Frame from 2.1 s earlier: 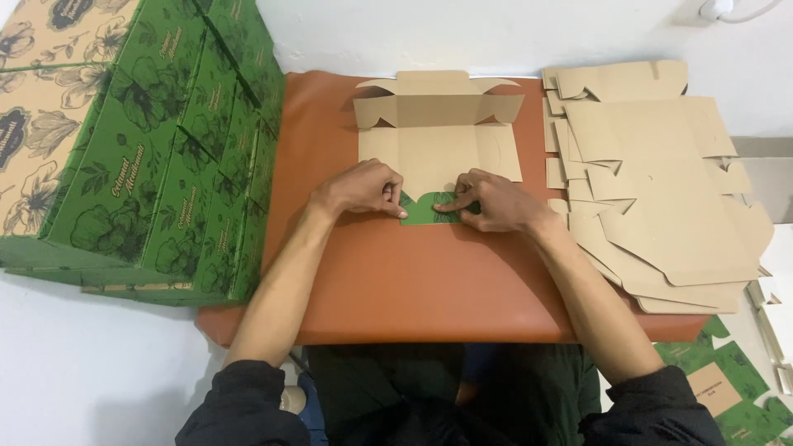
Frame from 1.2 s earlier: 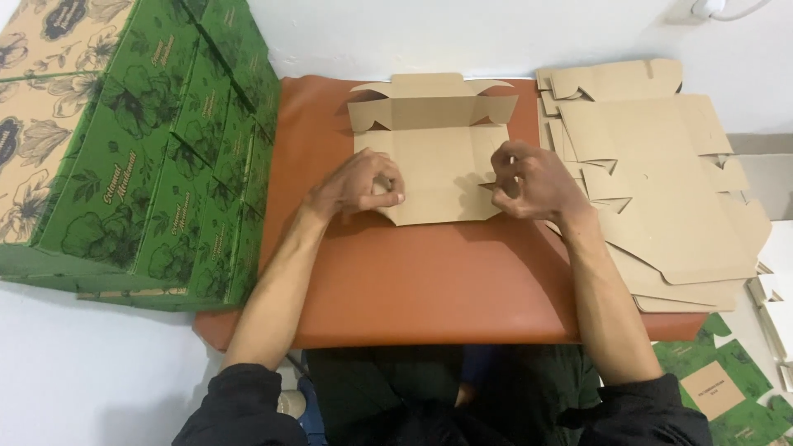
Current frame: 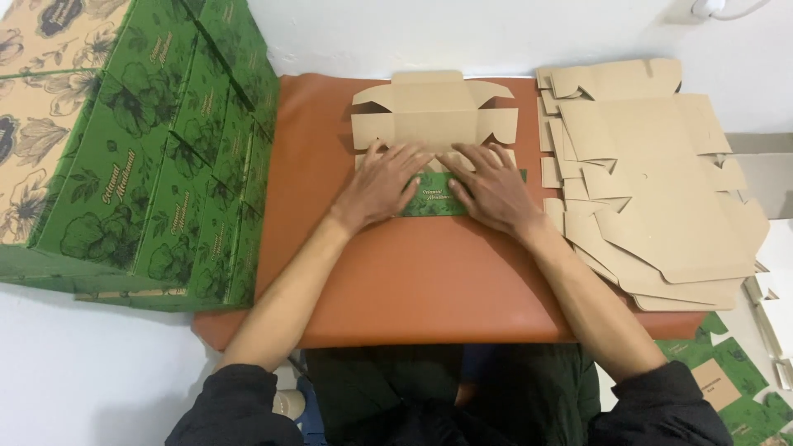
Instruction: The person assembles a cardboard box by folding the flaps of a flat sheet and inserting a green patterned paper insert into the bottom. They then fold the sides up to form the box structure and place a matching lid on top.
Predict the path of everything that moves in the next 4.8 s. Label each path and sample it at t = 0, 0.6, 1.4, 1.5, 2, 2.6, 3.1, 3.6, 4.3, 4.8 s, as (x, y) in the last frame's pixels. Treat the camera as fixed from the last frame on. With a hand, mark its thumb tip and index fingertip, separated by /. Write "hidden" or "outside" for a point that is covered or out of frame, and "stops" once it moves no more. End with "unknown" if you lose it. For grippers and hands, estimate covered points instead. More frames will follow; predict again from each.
left hand: (420, 178)/(434, 156) (436, 190)/(434, 148) (447, 212)/(432, 214) (448, 227)/(444, 223) (441, 231)/(450, 199) (441, 239)/(447, 185) (444, 224)/(441, 183) (441, 221)/(440, 181) (423, 183)/(427, 172) (379, 138)/(383, 140)
right hand: (450, 181)/(441, 157) (434, 192)/(441, 150) (548, 118)/(519, 138) (540, 119)/(518, 146) (494, 143)/(502, 150) (492, 145)/(483, 127) (471, 186)/(468, 164) (472, 210)/(470, 171) (465, 198)/(463, 183) (445, 191)/(450, 169)

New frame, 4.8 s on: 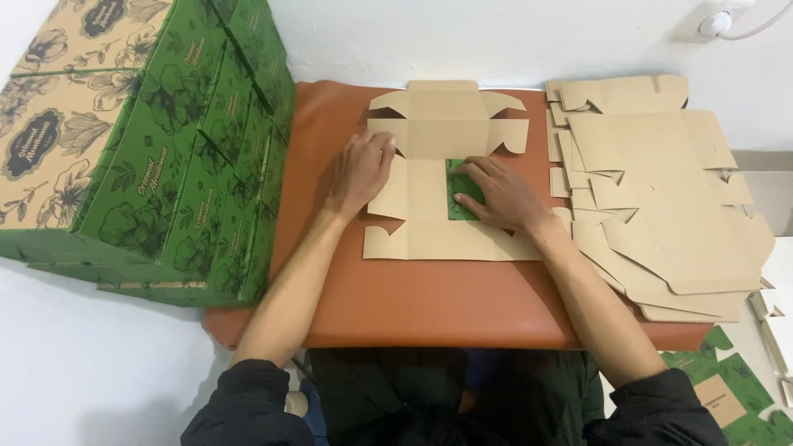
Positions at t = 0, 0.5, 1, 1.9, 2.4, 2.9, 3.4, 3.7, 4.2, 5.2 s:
green and tan cardboard box: (446, 172) (445, 172) (446, 173) (445, 173) (446, 171) (439, 176) (465, 158) (482, 163) (478, 158) (470, 150)
left hand: (392, 143)/(395, 144) (413, 176)/(424, 143) (414, 180)/(425, 159) (405, 205)/(399, 206) (436, 230)/(415, 178) (379, 200)/(396, 149) (400, 161)/(399, 128) (421, 205)/(415, 165) (396, 195)/(424, 180) (431, 184)/(415, 179)
right hand: (455, 196)/(460, 174) (457, 190)/(455, 172) (439, 207)/(440, 174) (441, 206)/(438, 175) (450, 192)/(447, 166) (522, 131)/(538, 111) (589, 130)/(589, 116) (610, 133)/(628, 108) (481, 181)/(481, 178) (468, 171)/(455, 167)

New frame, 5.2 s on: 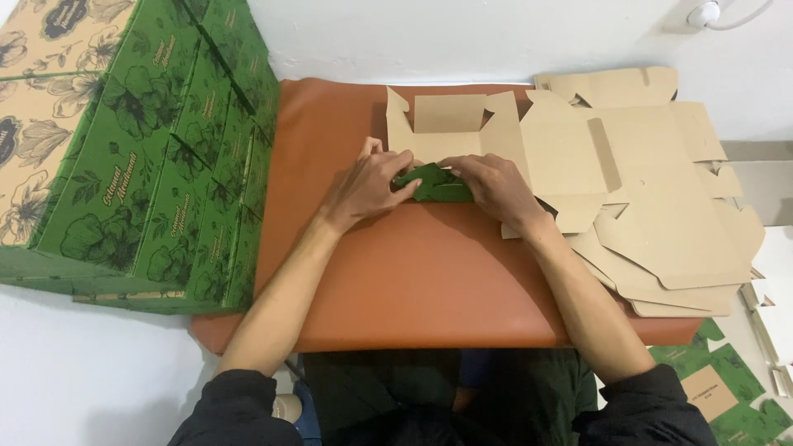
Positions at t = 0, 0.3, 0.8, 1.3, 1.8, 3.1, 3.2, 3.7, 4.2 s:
green and tan cardboard box: (458, 149) (457, 149) (456, 149) (454, 150) (455, 147) (453, 143) (453, 143) (449, 143) (437, 141)
left hand: (419, 184)/(402, 180) (418, 185)/(406, 179) (422, 185)/(420, 167) (428, 192)/(422, 177) (445, 197)/(442, 179) (431, 182)/(431, 167) (431, 182)/(431, 167) (433, 186)/(433, 171) (427, 189)/(425, 176)
right hand: (457, 170)/(444, 166) (455, 170)/(441, 164) (453, 173)/(449, 169) (452, 185)/(449, 179) (453, 187)/(448, 177) (470, 176)/(473, 170) (468, 178)/(471, 170) (455, 185)/(467, 177) (455, 179)/(462, 166)

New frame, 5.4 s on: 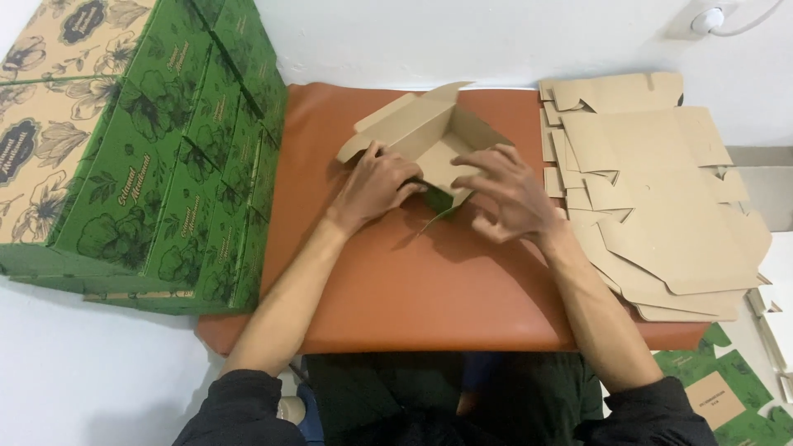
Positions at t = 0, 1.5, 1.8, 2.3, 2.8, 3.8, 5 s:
left hand: (419, 188)/(419, 181) (393, 177)/(418, 170) (382, 175)/(406, 178) (409, 180)/(408, 176) (420, 171)/(419, 160) (419, 175)/(415, 166) (388, 182)/(417, 175)
right hand: (473, 211)/(450, 186) (459, 176)/(471, 165) (454, 179)/(468, 167) (453, 180)/(465, 166) (453, 184)/(463, 168) (445, 187)/(458, 172) (475, 169)/(461, 143)

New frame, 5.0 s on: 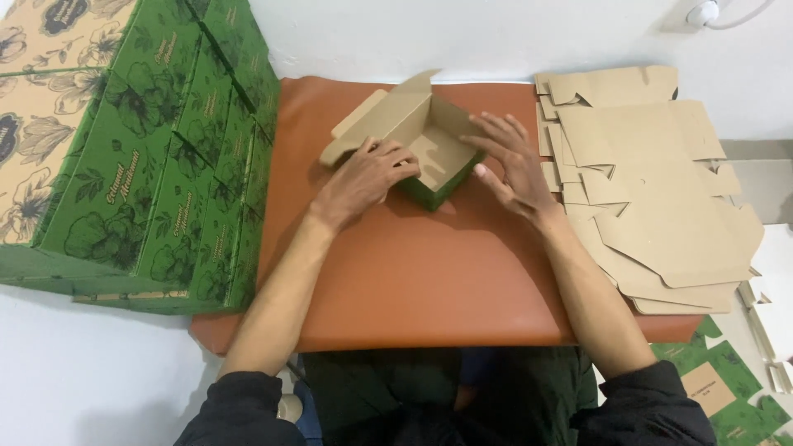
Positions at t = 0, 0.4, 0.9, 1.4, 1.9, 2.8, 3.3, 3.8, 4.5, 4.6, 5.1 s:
green and tan cardboard box: (429, 147) (433, 162) (441, 161) (446, 158) (445, 149) (445, 161) (444, 157) stops
left hand: (384, 178)/(414, 171) (381, 174)/(393, 180) (370, 134)/(359, 94) (367, 119)/(362, 111) (379, 123)/(380, 109) (398, 160)/(404, 119) (399, 163)/(403, 130) (405, 167)/(403, 130) (422, 169)/(438, 153) stops
right hand: (474, 165)/(459, 139) (470, 180)/(459, 164) (506, 135)/(520, 100) (523, 118)/(549, 93) (516, 117)/(518, 118) (502, 150)/(497, 109) (489, 165)/(483, 134) (487, 160)/(480, 127) (465, 168)/(456, 153) (465, 170)/(456, 156) (464, 171)/(454, 161)

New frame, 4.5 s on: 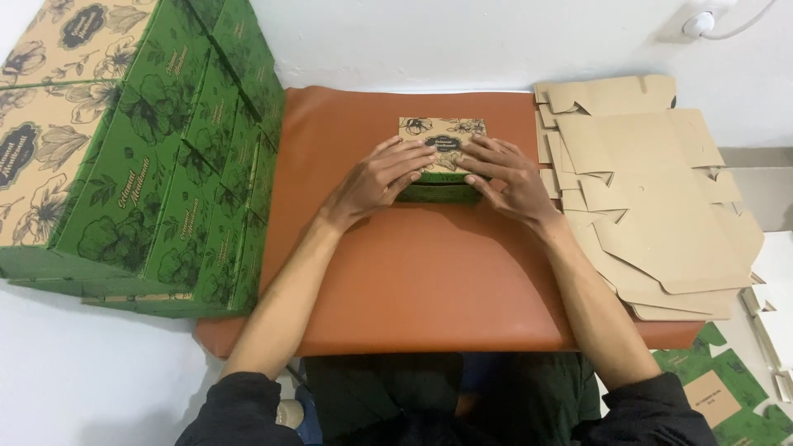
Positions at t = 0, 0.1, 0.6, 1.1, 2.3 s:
left hand: (422, 176)/(438, 160) (421, 176)/(437, 162) (421, 178)/(435, 165) (425, 195)/(438, 172) (420, 205)/(399, 122)
right hand: (464, 175)/(455, 160) (464, 177)/(455, 163) (463, 177)/(454, 168) (451, 190)/(446, 171) (463, 173)/(453, 169)

